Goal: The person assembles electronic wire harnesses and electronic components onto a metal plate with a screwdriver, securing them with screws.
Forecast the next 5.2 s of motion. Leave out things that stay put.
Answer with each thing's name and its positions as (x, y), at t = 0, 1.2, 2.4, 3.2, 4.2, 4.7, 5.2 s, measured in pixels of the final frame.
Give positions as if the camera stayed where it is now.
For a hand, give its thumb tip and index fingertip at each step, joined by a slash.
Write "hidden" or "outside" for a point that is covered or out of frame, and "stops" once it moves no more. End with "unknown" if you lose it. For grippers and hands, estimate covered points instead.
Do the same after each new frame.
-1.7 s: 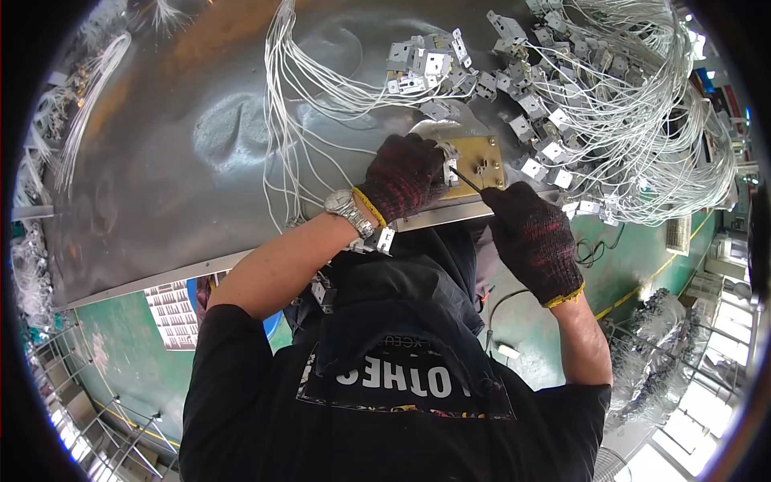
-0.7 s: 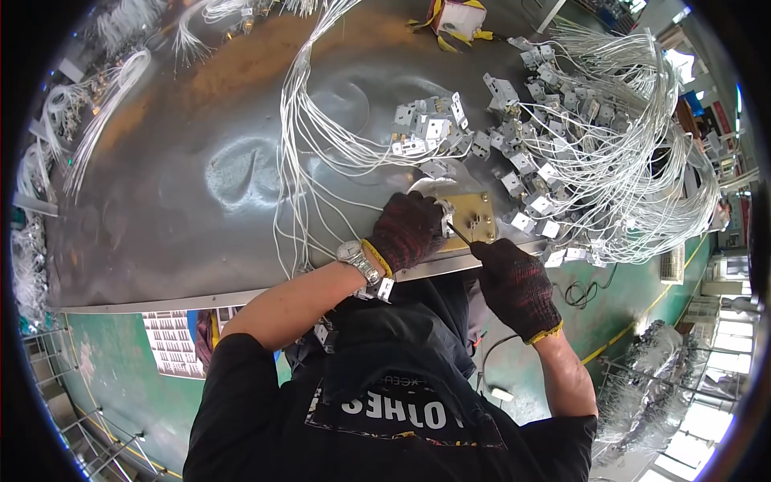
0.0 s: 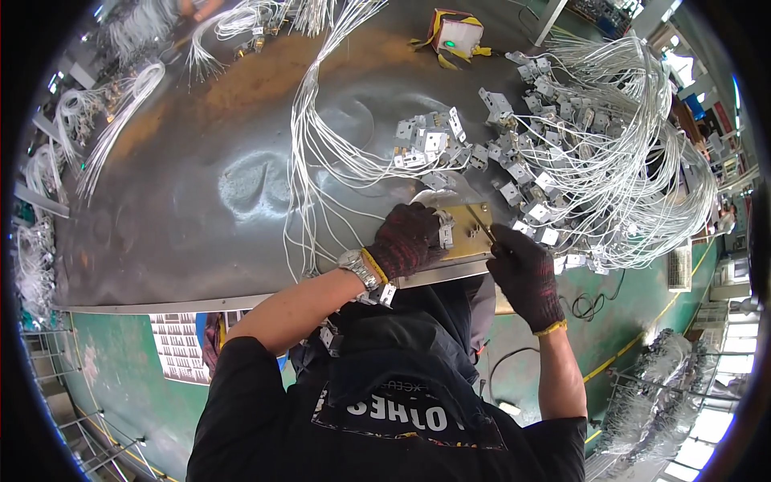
screwdriver: (484, 228) hidden (457, 228) (453, 228) (465, 247) stops
metal bracket with white wire: hidden hidden (431, 232) (435, 223) (445, 229) stops
left hand: (447, 253)/(446, 223) (402, 311)/(392, 293) (438, 243)/(429, 224) (433, 242)/(429, 218) (438, 246)/(448, 219) stops
right hand: (492, 261)/(491, 231) (476, 167)/(487, 136) (450, 253)/(455, 245) (446, 247)/(451, 239) (486, 272)/(478, 251) (481, 279)/(475, 257) (479, 272)/(474, 251)

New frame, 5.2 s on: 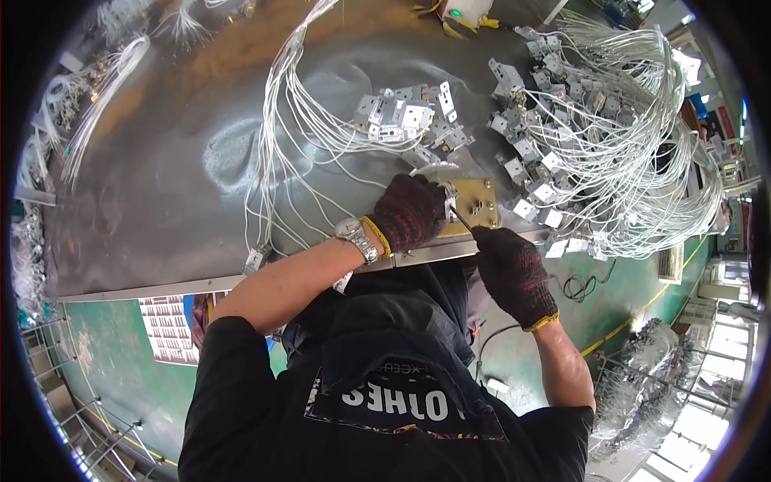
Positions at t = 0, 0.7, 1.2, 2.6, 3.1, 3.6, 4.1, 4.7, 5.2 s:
screwdriver: (466, 224) (467, 225) (467, 225) hidden (407, 203) (469, 213) (462, 198) (454, 191) (458, 199)
metal bracket with white wire: (449, 202) (447, 200) (452, 203) (285, 267) (366, 279) stops
metal bracket with white wire: hidden hidden hidden hidden hidden (438, 104) (432, 196) stops
left hand: (437, 221)/(445, 197) (431, 221)/(440, 198) (439, 223)/(440, 207) (270, 292)/(280, 261) (393, 178)/(382, 136) (427, 127)/(410, 118) (408, 219)/(411, 186) (411, 225)/(415, 192) (423, 205)/(424, 188)
right hand: (481, 255)/(477, 233) (486, 253)/(480, 232) (483, 255)/(478, 232) (408, 130)/(404, 123) (411, 231)/(412, 211) (452, 232)/(459, 210) (444, 217)/(445, 195) (436, 214)/(439, 206) (442, 221)/(447, 214)

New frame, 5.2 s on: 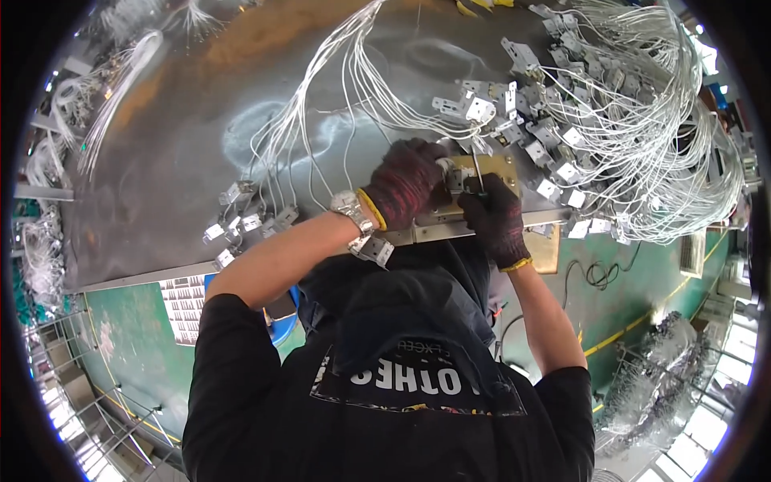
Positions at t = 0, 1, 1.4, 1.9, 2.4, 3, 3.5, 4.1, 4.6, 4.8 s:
screwdriver: (479, 177) (487, 201) (485, 202) (482, 201) (483, 199) (484, 201) (497, 199) (481, 178) (468, 163) (481, 167)
metal bracket with white wire: (458, 177) (467, 182) (467, 178) (468, 177) (469, 176) (468, 178) (430, 194) hidden hidden hidden
metal bracket with white wire: hidden hidden hidden hidden hidden hidden hidden (450, 140) (447, 164) (453, 171)
left hand: (444, 184)/(446, 166) (460, 203)/(465, 174) (462, 201)/(465, 174) (461, 200)/(465, 172) (461, 199)/(463, 175) (464, 201)/(459, 173) (445, 226)/(429, 190) (437, 182)/(427, 154) (422, 177)/(436, 148) (429, 179)/(435, 160)
right hand: (464, 199)/(469, 192) (510, 233)/(502, 210) (508, 233)/(499, 210) (492, 229)/(490, 207) (492, 228)/(491, 205) (494, 229)/(489, 210) (495, 232)/(496, 209) (466, 156)/(468, 146) (440, 184)/(442, 177) (452, 185)/(454, 177)

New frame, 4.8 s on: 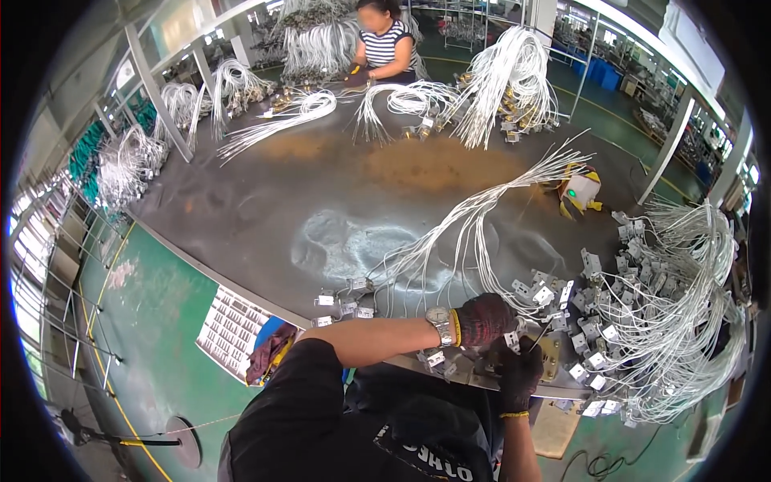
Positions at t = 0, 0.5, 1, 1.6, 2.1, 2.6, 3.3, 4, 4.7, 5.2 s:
screwdriver: (535, 341) (548, 350) (541, 352) (523, 344) (525, 349) (533, 362) (531, 369) (532, 370) (532, 363) (537, 363)
left hand: (495, 339)/(505, 326) (519, 341)/(532, 327) (500, 353)/(519, 323) (501, 360)/(507, 341) (503, 357)/(518, 340) (504, 367)/(506, 347) (507, 364)/(526, 345) (505, 362)/(523, 345) (511, 362)/(522, 345) (509, 364)/(510, 349)
right hand: (509, 349)/(513, 343) (518, 358)/(518, 352) (524, 359)/(522, 362) (526, 358)/(528, 349) (523, 360)/(524, 354) (532, 384)/(535, 363) (539, 392)/(540, 374) (539, 392)/(534, 382) (541, 384)/(540, 367) (541, 383)/(540, 367)

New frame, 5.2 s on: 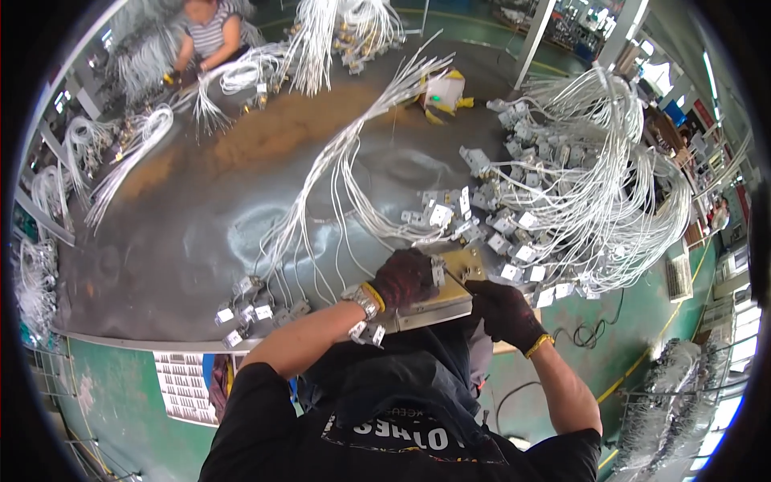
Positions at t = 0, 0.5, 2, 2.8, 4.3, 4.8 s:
screwdriver: (460, 283) (401, 236) (430, 207) (436, 231) (411, 212) hidden
metal bracket with white wire: (437, 271) (395, 284) hidden hidden hidden hidden
metal bracket with white wire: hidden hidden (407, 234) (373, 200) (337, 184) (390, 241)
left hand: (434, 293)/(427, 278) (402, 314)/(379, 289) (398, 245)/(391, 227) (372, 216)/(370, 200) (347, 193)/(356, 188) (410, 258)/(407, 226)
right hand: (475, 302)/(466, 286) (411, 249)/(407, 237) (423, 222)/(423, 212) (424, 247)/(424, 235) (419, 231)/(415, 211) (438, 213)/(432, 197)

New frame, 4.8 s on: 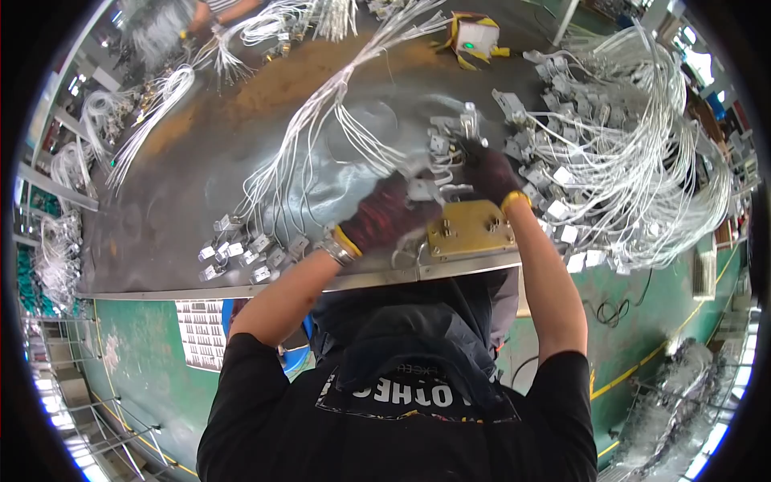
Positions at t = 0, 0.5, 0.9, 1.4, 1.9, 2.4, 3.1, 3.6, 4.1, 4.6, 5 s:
screwdriver: hidden hidden hidden hidden hidden hidden (487, 214) (478, 218) (480, 230) (488, 237) (482, 255)
metal bracket with white wire: (422, 187) (472, 220) (487, 218) (484, 217) (481, 215) (478, 214) (470, 227) (467, 215) (471, 228) (468, 231) (470, 234)
left hand: (441, 206)/(440, 173) (461, 235)/(461, 222) (478, 230)/(467, 224) (476, 233)/(474, 228) (478, 233)/(468, 229) (459, 242)/(468, 219) (459, 243)/(466, 222) (454, 233)/(464, 213) (461, 241)/(477, 217) (462, 245)/(474, 218) (462, 239)/(470, 225)
right hand: (475, 166)/(470, 149) (469, 237)/(467, 212) (474, 232)/(473, 219) (475, 234)/(467, 221) (469, 232)/(463, 222) (461, 228)/(462, 225) (478, 236)/(480, 233) (468, 238)/(472, 234) (473, 249)/(474, 243) (505, 270)/(501, 248) (501, 281)/(496, 264)

